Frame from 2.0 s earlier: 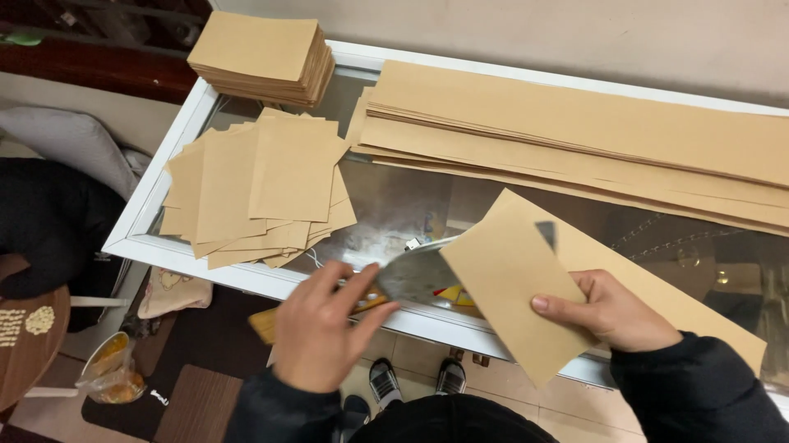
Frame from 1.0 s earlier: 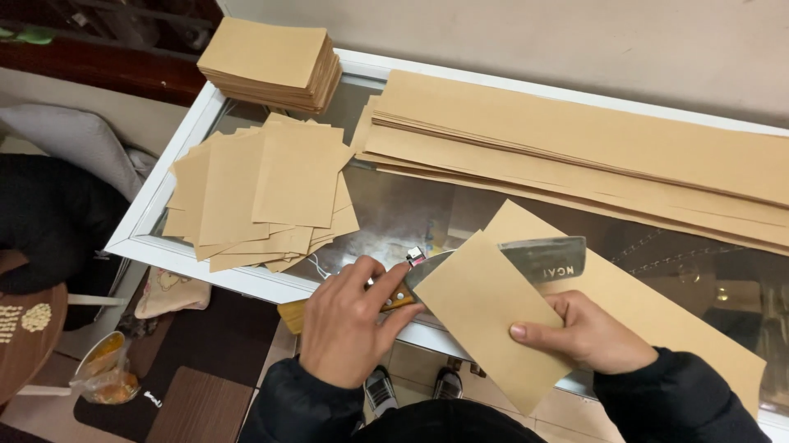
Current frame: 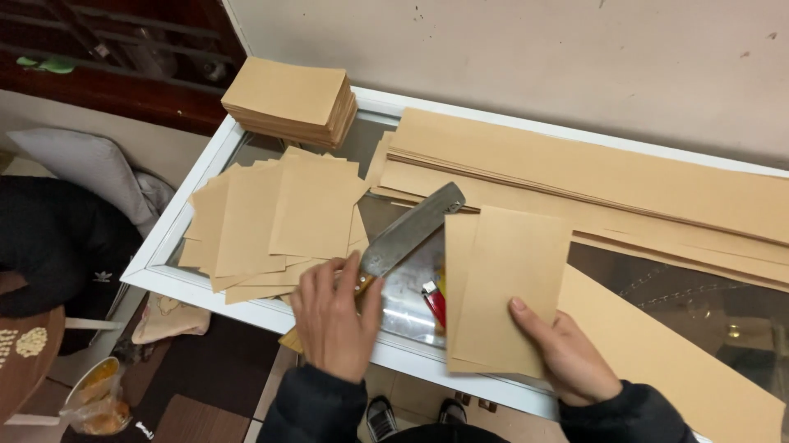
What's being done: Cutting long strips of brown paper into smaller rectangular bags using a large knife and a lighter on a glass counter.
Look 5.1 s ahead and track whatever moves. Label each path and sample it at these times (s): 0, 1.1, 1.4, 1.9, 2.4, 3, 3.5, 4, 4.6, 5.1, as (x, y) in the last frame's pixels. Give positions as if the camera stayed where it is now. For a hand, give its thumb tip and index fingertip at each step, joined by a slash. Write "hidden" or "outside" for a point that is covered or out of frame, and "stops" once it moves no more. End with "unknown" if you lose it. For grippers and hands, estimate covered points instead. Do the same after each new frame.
small folded brown paper: (508, 290) (281, 230) stops
brown paper sheet: (653, 359) (653, 359) (607, 328) (589, 312) (522, 315) (533, 323) (524, 330) (525, 332) stops
left hand: (382, 282)/(356, 254) (290, 294)/(277, 272) (458, 368)/(448, 332) (509, 356)/(505, 335) (467, 289)/(468, 288) (500, 325)/(506, 276) (595, 384)/(556, 306) (586, 369)/(565, 312) (505, 337)/(503, 289) (504, 336)/(502, 291)
right hand: (516, 302)/(489, 302) (563, 305)/(565, 294) (588, 347)/(629, 302) (625, 316)/(637, 312) (607, 333)/(614, 333) (604, 333)/(619, 353) (601, 336)/(594, 346) (593, 338)/(601, 351) stops

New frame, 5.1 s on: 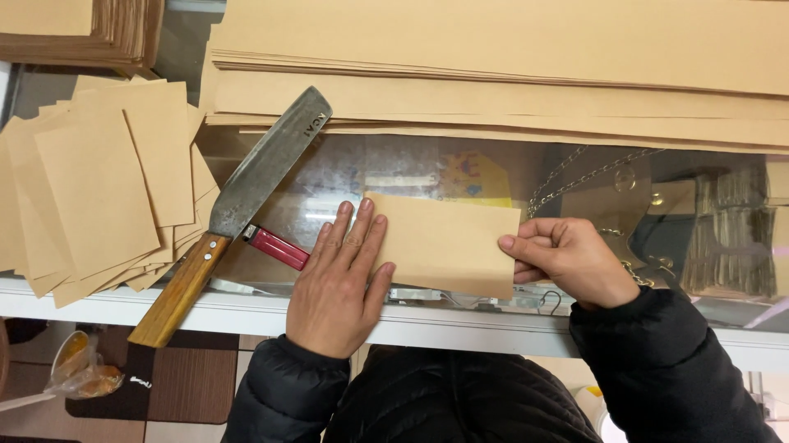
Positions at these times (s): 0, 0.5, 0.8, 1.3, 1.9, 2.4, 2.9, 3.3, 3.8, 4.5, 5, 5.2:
red lighter: (277, 247) (277, 247) (277, 247) (277, 247) (236, 239) (322, 227) (365, 220) (378, 196) (379, 188) (379, 265) (321, 253) (325, 249)
brown paper sheet: (440, 246) (440, 245) (450, 241) (459, 241) (455, 237) (454, 233) (459, 236) (461, 234) (460, 233) (461, 234) (452, 236) (463, 230)
left hand: (390, 266)/(382, 215) (390, 265)/(383, 215) (407, 268)/(396, 215) (427, 269)/(412, 214) (309, 265)/(287, 236) (331, 257)/(311, 207) (372, 227)/(373, 208) (375, 203)/(373, 192) (377, 199)/(373, 195) (372, 281)/(380, 262) (325, 280)/(297, 220) (326, 273)/(298, 220)
right hand: (502, 240)/(511, 250) (503, 241)/(513, 250) (515, 235)/(521, 242) (538, 203)/(545, 196) (402, 262)/(398, 228) (383, 276)/(386, 228) (380, 283)/(383, 230) (378, 283)/(387, 233) (380, 270)/(399, 226) (416, 256)/(405, 232) (453, 239)/(460, 186) (475, 245)/(503, 174)

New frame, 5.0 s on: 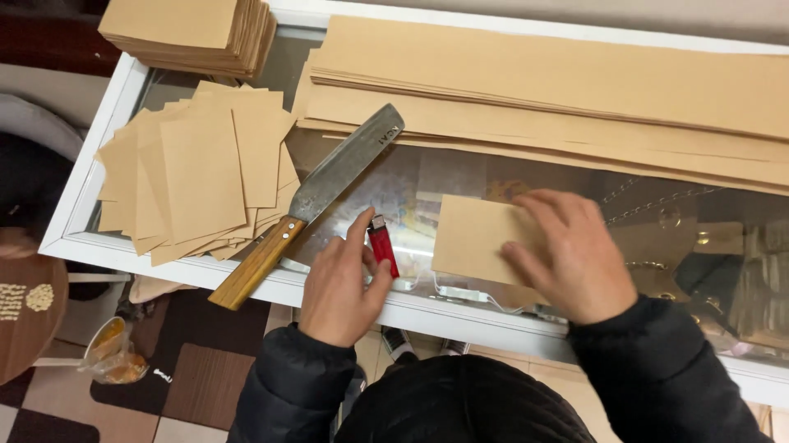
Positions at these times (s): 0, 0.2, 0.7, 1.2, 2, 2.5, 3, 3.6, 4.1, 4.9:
large knife with wooden handle: (308, 203) (308, 203) (308, 203) (308, 203) (308, 203) (308, 205) (307, 241) (312, 242) (372, 231) (351, 248)
brown paper sheet: (503, 246) (512, 244) (498, 251) (489, 278) (422, 276) (489, 243) (528, 229) (519, 230) (460, 244) (491, 253)
left hand: (385, 271)/(367, 214) (386, 266)/(367, 216) (441, 247)/(420, 202) (437, 242)/(437, 245) (303, 242)/(299, 240) (295, 246)/(276, 203) (292, 278)/(272, 248) (295, 277)/(274, 246) (367, 266)/(338, 231) (331, 283)/(307, 247)
right hand: (505, 249)/(515, 202) (522, 259)/(553, 197) (535, 256)/(538, 256) (508, 286)/(521, 302) (430, 298)/(428, 299) (500, 257)/(488, 273) (541, 241)/(532, 260) (531, 244)/(521, 254) (472, 264)/(465, 269) (501, 269)/(494, 277)

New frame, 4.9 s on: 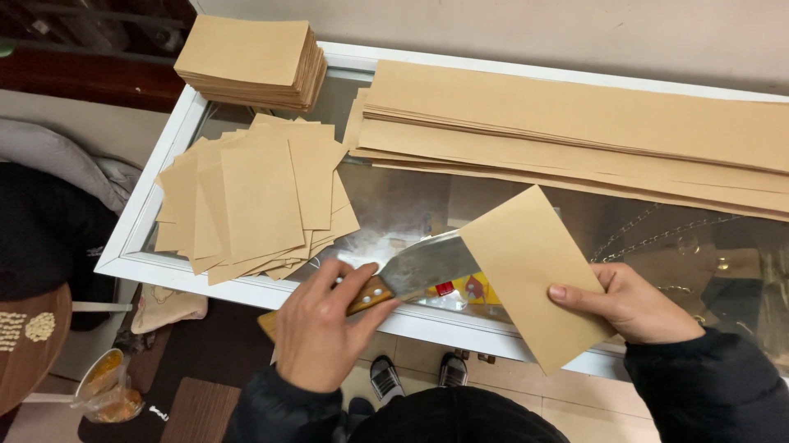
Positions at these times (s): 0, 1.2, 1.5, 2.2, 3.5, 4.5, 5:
large knife with wooden handle: (413, 271) (385, 282) (427, 275) (402, 279) (420, 276) (409, 273) (363, 241)
brown paper sheet: (540, 278) (555, 281) (519, 290) (539, 284) (518, 302) (524, 313) (534, 261)
left hand: (397, 305)/(372, 270) (370, 316)/(346, 276) (417, 306)/(392, 270) (385, 315)/(360, 276) (407, 305)/(385, 265) (395, 305)/(371, 263) (363, 274)/(335, 242)
right hand: (553, 292)/(542, 301) (564, 295)/(553, 303) (531, 304)/(522, 312) (552, 299)/(541, 304) (535, 317)/(524, 321) (542, 326)/(532, 331) (550, 281)/(538, 288)

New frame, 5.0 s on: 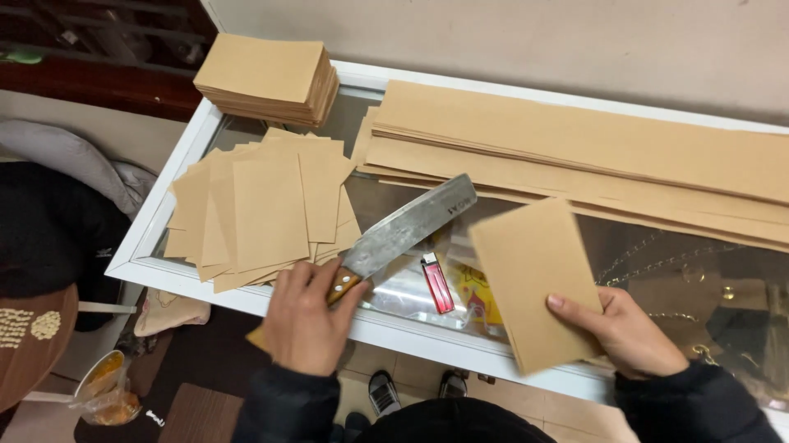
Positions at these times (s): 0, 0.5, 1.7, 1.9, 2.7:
large knife with wooden handle: (367, 256) (378, 233) (362, 242) (374, 242) (308, 228)
brown paper sheet: (536, 283) (496, 261) (277, 210) stops
left hand: (367, 288)/(340, 255) (400, 276)/(369, 230) (350, 296)/(328, 250) (355, 295)/(349, 247) (378, 285)/(372, 263)
right hand: (553, 303)/(541, 309) (506, 276)/(484, 274) (495, 286)/(472, 281) (513, 278)/(486, 274) (549, 165)/(560, 166)

